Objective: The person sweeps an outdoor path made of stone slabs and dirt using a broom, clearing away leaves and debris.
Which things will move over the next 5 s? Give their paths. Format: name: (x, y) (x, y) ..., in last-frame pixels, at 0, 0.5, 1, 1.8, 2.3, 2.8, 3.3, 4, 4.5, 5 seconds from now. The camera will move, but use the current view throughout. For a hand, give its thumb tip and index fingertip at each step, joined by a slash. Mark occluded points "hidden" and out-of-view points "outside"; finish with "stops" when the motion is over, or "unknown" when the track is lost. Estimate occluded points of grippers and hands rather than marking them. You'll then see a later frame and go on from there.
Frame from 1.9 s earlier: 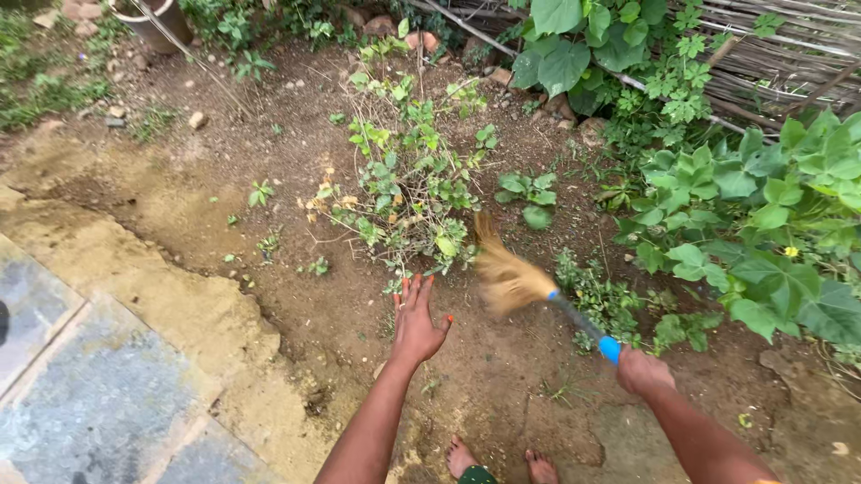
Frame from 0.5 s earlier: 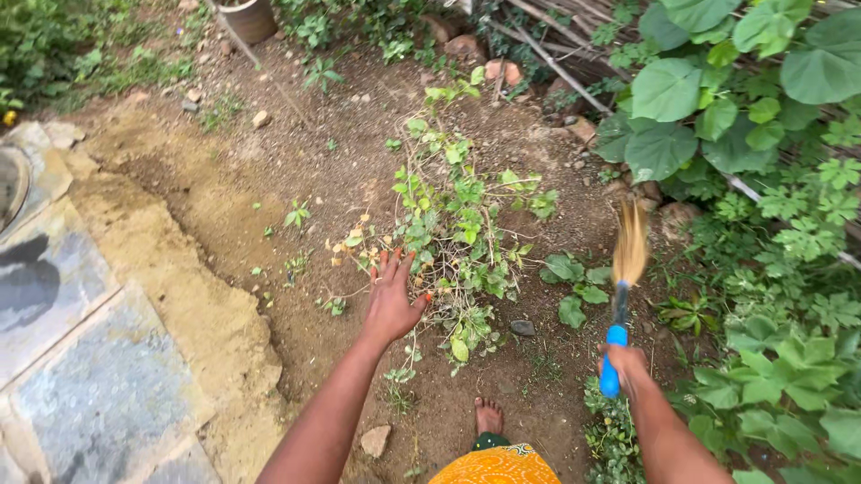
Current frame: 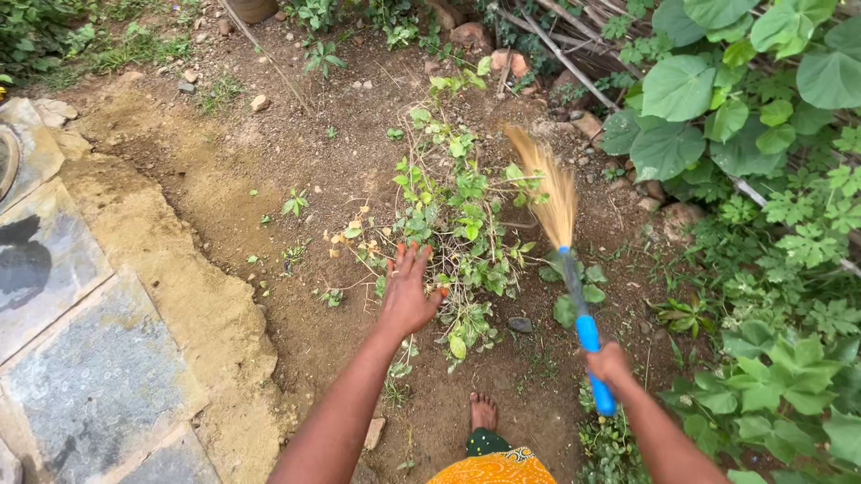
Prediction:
grass broom with blue handle: (566, 255) (556, 285) (565, 213) (593, 207) (552, 200) (535, 204) (518, 206) (539, 83) (409, 112) (372, 201)
left hand: (441, 292)/(426, 243) (434, 301)/(418, 253) (428, 301)/(412, 255) (413, 309)/(399, 264) (455, 258)/(442, 212) (460, 268)/(445, 219) (435, 269)/(414, 225) (371, 265)/(338, 226) (337, 251)/(301, 220) (299, 291)/(262, 265)
right hand: (575, 344)/(580, 340) (561, 347)/(572, 346) (580, 301)/(587, 292) (586, 271)/(590, 274) (582, 291)/(595, 260) (549, 252)/(558, 250) (534, 252)/(541, 252) (526, 194)/(536, 191) (465, 196)/(469, 189) (420, 235)/(427, 229)

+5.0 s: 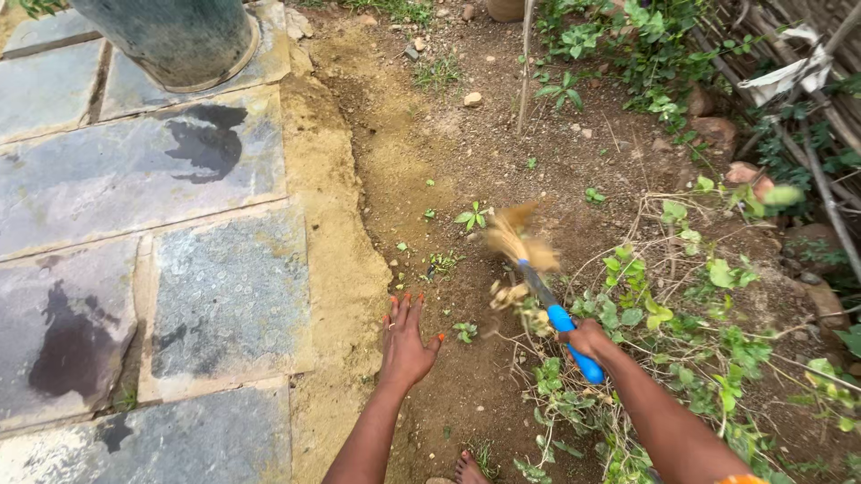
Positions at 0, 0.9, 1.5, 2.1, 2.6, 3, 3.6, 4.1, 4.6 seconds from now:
grass broom with blue handle: (529, 272) (505, 237) (560, 219) (546, 258) (479, 206) (445, 280) (491, 254) (499, 264) (493, 290)
left hand: (437, 339)/(418, 292) (426, 282)/(404, 240) (414, 300)/(386, 261) (419, 315)/(390, 276) (406, 326)/(373, 283) (384, 340)/(348, 302) (397, 359)/(360, 325) (418, 341)/(382, 305) (418, 334)/(386, 299)
right hand: (560, 336)/(567, 331) (562, 323)/(572, 304) (572, 259)/(576, 260) (551, 302)/(555, 304) (547, 297)/(549, 292) (525, 341)/(525, 325) (577, 319)/(570, 291) (578, 292)/(582, 293) (586, 297)/(570, 285)

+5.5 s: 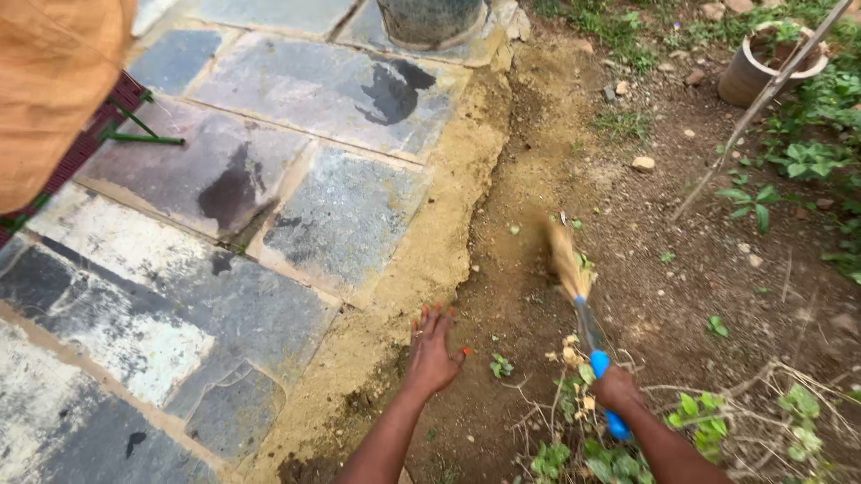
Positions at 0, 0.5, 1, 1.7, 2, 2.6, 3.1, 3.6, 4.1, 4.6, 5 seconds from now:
grass broom with blue handle: (583, 308) (514, 317) (505, 274) (564, 292) (476, 257) (535, 302) (546, 324) (612, 319) (547, 350) (543, 270) (550, 288)
left hand: (464, 350)/(448, 306) (468, 345)/(454, 299) (452, 325)/(438, 280) (444, 307)/(437, 264) (461, 290)/(459, 246) (472, 299)/(469, 259) (496, 316)/(497, 274) (498, 330)/(501, 287) (467, 333)/(465, 291) (464, 312)/(463, 272) (468, 299)/(468, 258)
right hand: (589, 381)/(602, 376) (560, 394)/(568, 391) (536, 361)/(550, 357) (560, 355)/(567, 358) (511, 341)/(522, 334) (560, 397)/(575, 399) (588, 422)/(601, 417) (649, 457)/(665, 443) (539, 395)/(543, 401) (535, 357)/(539, 359) (543, 338)/(540, 340)

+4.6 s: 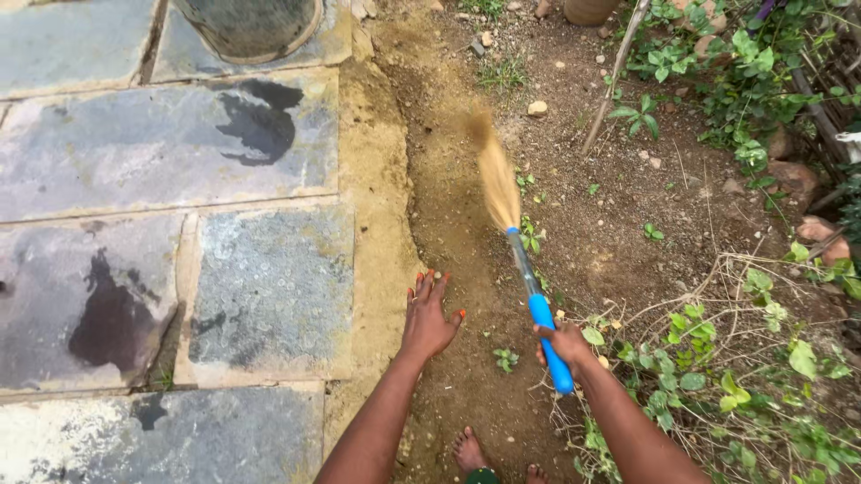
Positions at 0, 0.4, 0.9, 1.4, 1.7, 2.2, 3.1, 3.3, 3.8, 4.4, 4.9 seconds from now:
grass broom with blue handle: (515, 241) (527, 255) (630, 248) (539, 224) (582, 242) (536, 236) (501, 253) (500, 218) (486, 272) (507, 248) (532, 244)
left hand: (458, 315)/(443, 273) (458, 300)/(443, 257) (490, 276)/(469, 237) (497, 262)/(475, 225) (492, 266)/(468, 230) (472, 281)/(448, 243) (431, 295)/(407, 259) (439, 294)/(413, 258) (449, 298)/(427, 263) (448, 290)/(421, 257) (456, 294)/(432, 259)
right hand: (536, 328)/(539, 329) (537, 307)/(534, 310) (630, 318)/(634, 324) (578, 302)/(580, 298) (578, 302)/(579, 300) (529, 307)/(528, 310) (489, 283)/(490, 283) (510, 256)/(512, 258) (584, 333)/(578, 309) (606, 339)/(605, 307) (577, 307)/(586, 301)

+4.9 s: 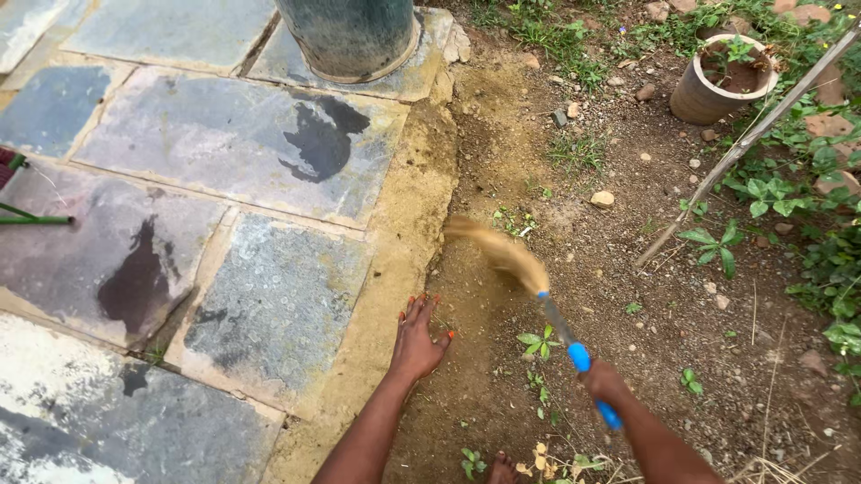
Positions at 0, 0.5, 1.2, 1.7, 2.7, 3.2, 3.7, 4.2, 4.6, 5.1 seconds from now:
grass broom with blue handle: (543, 297) (470, 282) (446, 236) (477, 234) (533, 284) (531, 305) (545, 281) (555, 278) (570, 288) (606, 290)
left hand: (448, 338)/(433, 295) (444, 318)/(427, 276) (449, 281)/(438, 242) (434, 267)/(427, 231) (461, 271)/(455, 235) (455, 287)/(446, 251) (473, 282)/(464, 243) (480, 266)/(478, 227) (489, 251)/(489, 214) (486, 245)/(491, 211)
right hand: (572, 375)/(583, 371) (517, 368)/(523, 357) (481, 316)/(491, 300) (493, 319)/(499, 316) (544, 362)/(552, 358) (584, 383)/(587, 369) (607, 380)/(612, 364) (590, 385)/(600, 378) (595, 402)/(605, 400) (583, 350)/(596, 358)

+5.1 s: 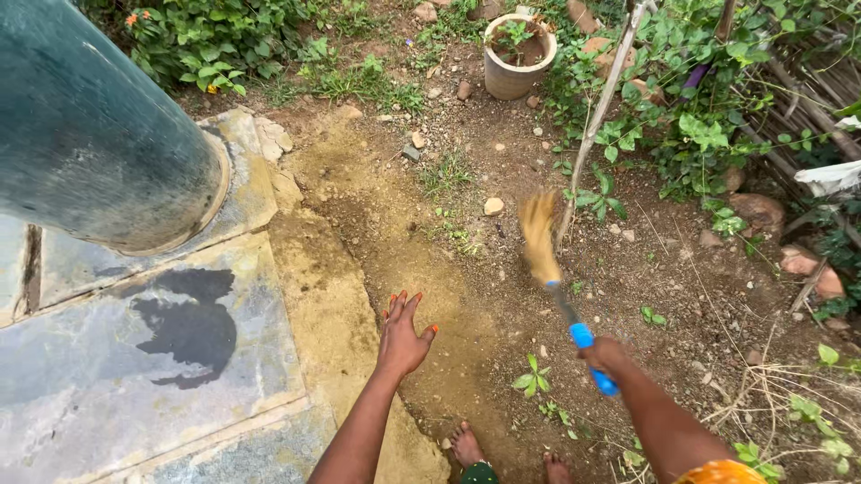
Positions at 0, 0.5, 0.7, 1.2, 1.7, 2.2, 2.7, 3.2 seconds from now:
grass broom with blue handle: (556, 288) (555, 285) (540, 306) (517, 231) (489, 188) (406, 159) (382, 172) (363, 195)
left hand: (433, 331)/(417, 293) (432, 305)/(415, 270) (435, 303)/(418, 267) (473, 263)/(458, 222) (486, 214)/(476, 177) (407, 142)/(394, 141) (406, 180)/(396, 170) (407, 238)/(406, 227)
right hand: (572, 356)/(587, 353) (597, 372)/(607, 354) (585, 368)/(595, 360) (560, 216)/(548, 227) (513, 129)/(491, 156) (513, 146)/(501, 157) (500, 193)/(496, 202) (500, 253)/(499, 252)

